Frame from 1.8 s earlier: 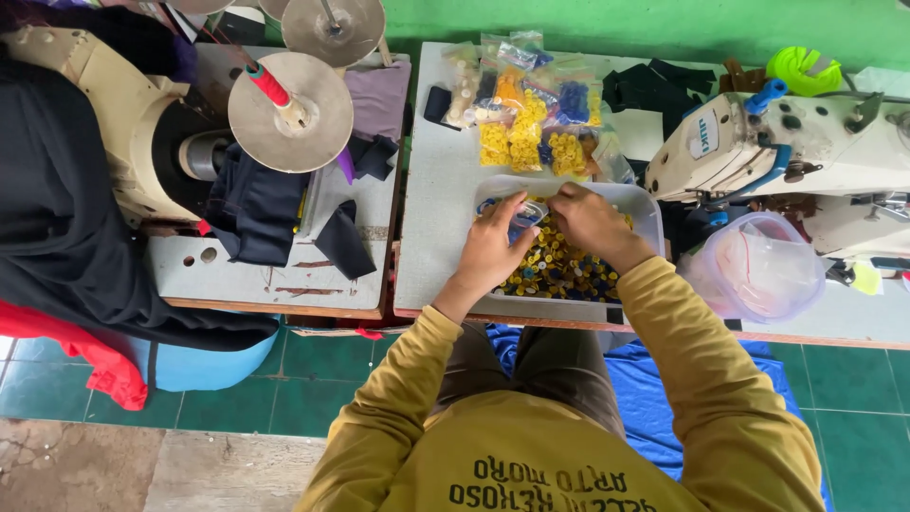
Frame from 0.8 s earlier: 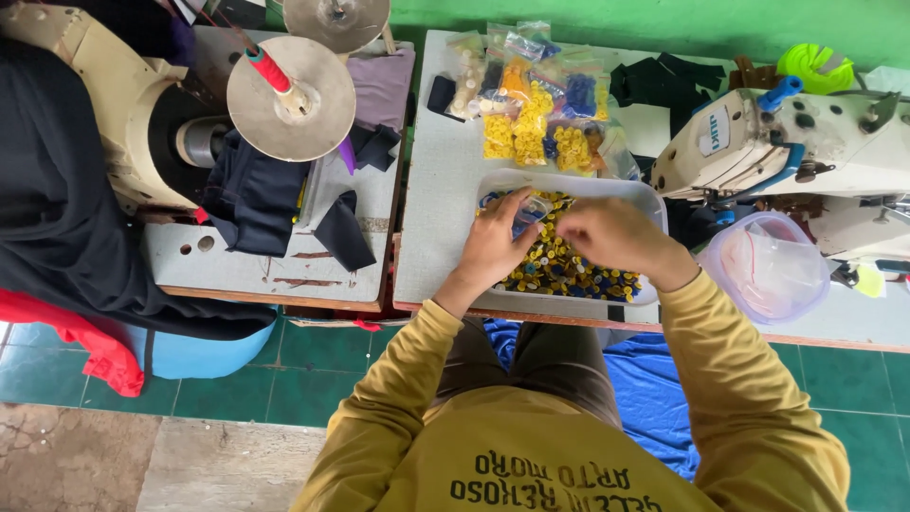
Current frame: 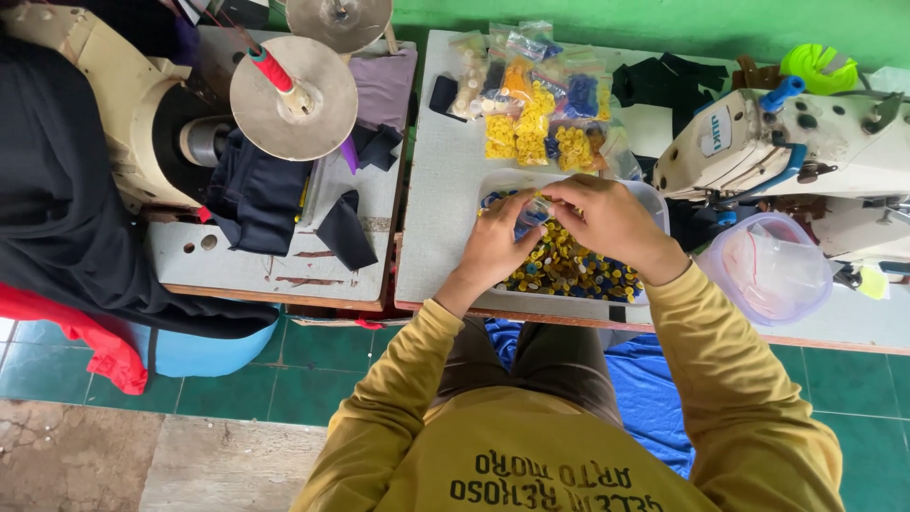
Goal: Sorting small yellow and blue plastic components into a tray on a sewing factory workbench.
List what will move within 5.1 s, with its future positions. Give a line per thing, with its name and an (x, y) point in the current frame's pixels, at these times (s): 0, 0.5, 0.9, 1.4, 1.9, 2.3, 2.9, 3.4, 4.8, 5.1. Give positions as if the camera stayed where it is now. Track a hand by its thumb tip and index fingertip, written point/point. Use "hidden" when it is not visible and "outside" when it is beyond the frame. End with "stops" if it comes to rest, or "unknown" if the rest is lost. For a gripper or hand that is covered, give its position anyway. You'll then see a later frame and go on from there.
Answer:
right hand: (555, 204)/(545, 201) (590, 243)/(585, 234) (583, 229)/(581, 222) (580, 224)/(574, 217) (577, 217)/(572, 214) (587, 234)/(588, 230) (600, 219)/(597, 214) (592, 218)/(592, 214) (618, 260)/(620, 262) (605, 262)/(610, 256)

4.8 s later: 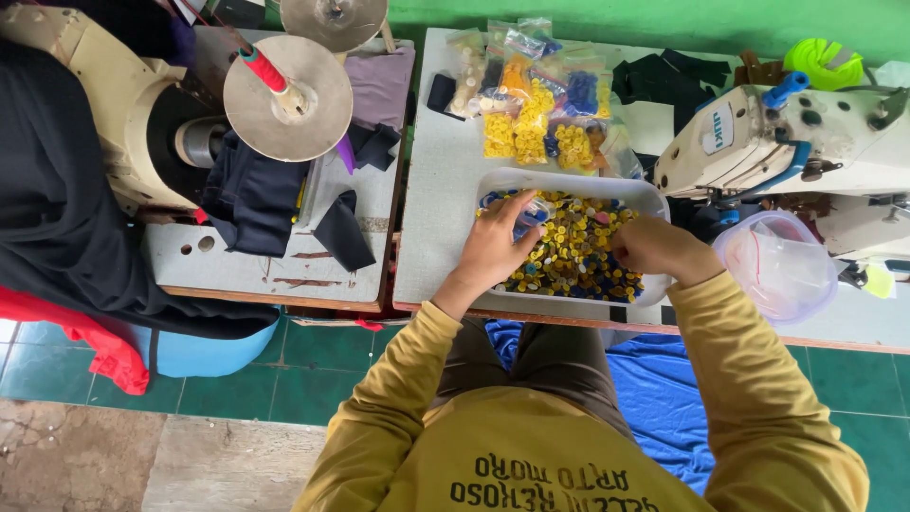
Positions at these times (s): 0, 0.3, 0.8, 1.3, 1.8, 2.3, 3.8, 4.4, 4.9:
right hand: (619, 260)/(621, 263) (605, 262)/(610, 256) (616, 262)/(616, 251) (581, 226)/(584, 222) (592, 250)/(583, 247) (608, 251)/(602, 247) (591, 233)/(586, 212) (561, 240)/(557, 216) (609, 248)/(609, 228)

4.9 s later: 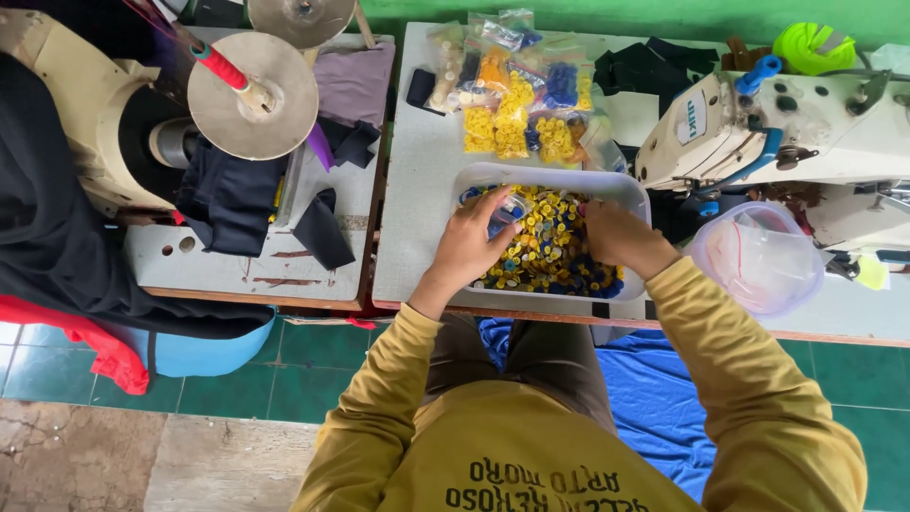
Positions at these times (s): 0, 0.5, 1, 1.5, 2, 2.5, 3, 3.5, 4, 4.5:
left hand: (518, 226)/(511, 186) (518, 224)/(509, 186) (515, 220)/(504, 181) (515, 223)/(506, 183) (506, 214)/(490, 172) (508, 216)/(495, 176) (512, 220)/(499, 180) (510, 216)/(496, 176) (509, 214)/(497, 174) (525, 222)/(514, 165)
right hand: (597, 241)/(597, 221) (558, 197)/(549, 181) (551, 213)/(545, 209) (564, 203)/(561, 202) (526, 204)/(520, 198) (536, 199)/(527, 200) (519, 194)/(509, 192) (521, 206)/(519, 199) (545, 201)/(541, 204) (523, 209)/(511, 204)

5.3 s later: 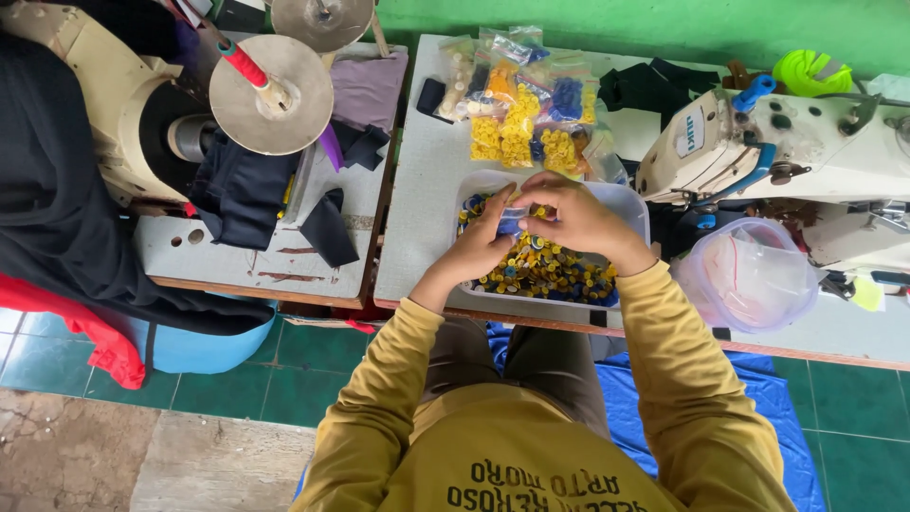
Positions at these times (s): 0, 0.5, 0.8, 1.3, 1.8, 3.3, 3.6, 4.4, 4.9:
small zip bag of blue buttons: (510, 223) (508, 235) (510, 237) (512, 219) (517, 220) (524, 220) (522, 220) (521, 223) (510, 196)
left hand: (513, 237)/(516, 182) (520, 242)/(529, 186) (517, 237)/(523, 187) (510, 202)/(518, 196) (518, 199)/(526, 195) (514, 209)/(512, 208) (518, 203)/(514, 207) (517, 206)/(516, 206) (530, 209)/(514, 187)
right hand: (519, 220)/(510, 202) (511, 234)/(503, 223) (517, 223)/(509, 213) (532, 218)/(530, 176) (534, 210)/(536, 202) (536, 210)/(536, 206) (530, 212)/(531, 205) (525, 213)/(528, 207) (519, 231)/(521, 221)

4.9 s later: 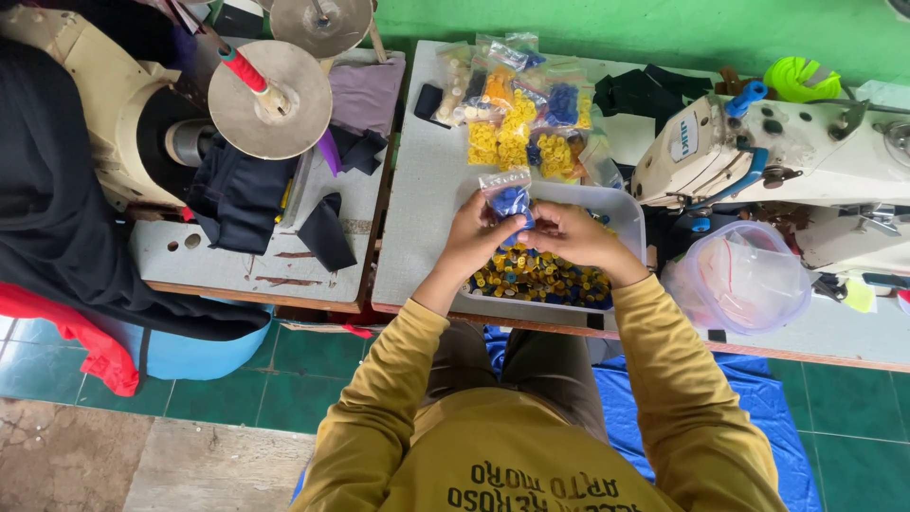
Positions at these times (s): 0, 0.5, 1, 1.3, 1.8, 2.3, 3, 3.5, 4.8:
small zip bag of blue buttons: (509, 203) (500, 200) (547, 108) (540, 93) stops
left hand: (529, 215)/(512, 193) (520, 199)/(506, 184) (508, 198)/(499, 183) (509, 203)/(499, 184) (515, 203)/(507, 186) (520, 203)/(496, 165) (513, 214)/(510, 213) (512, 207)/(520, 204) (525, 224)/(532, 221)
right hand: (517, 237)/(519, 227) (517, 232)/(517, 218) (552, 126)/(559, 121) (549, 116)/(563, 101) (559, 161)/(577, 167) (536, 199)/(529, 188) (535, 207)/(528, 204) (527, 219)/(529, 208) (538, 224)/(534, 206)

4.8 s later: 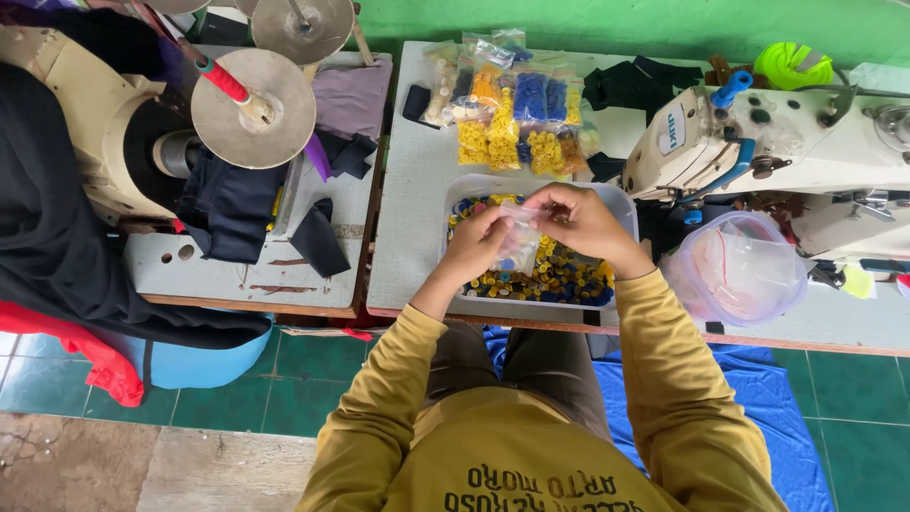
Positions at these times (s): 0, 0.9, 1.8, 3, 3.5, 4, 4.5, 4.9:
empty clear zip bag: (516, 238) (581, 225) (584, 223) (509, 226) (499, 217) stops
left hand: (517, 223)/(524, 220) (513, 223)/(516, 205) (510, 222)/(515, 206) (526, 233)/(519, 194) (519, 230)/(502, 187) stops
right hand: (529, 222)/(525, 205) (614, 221)/(607, 221) (763, 238)/(748, 251) (519, 217)/(503, 214) (545, 220)/(544, 215) (562, 208)/(556, 212) (548, 229)/(545, 227) (542, 222)/(546, 219)

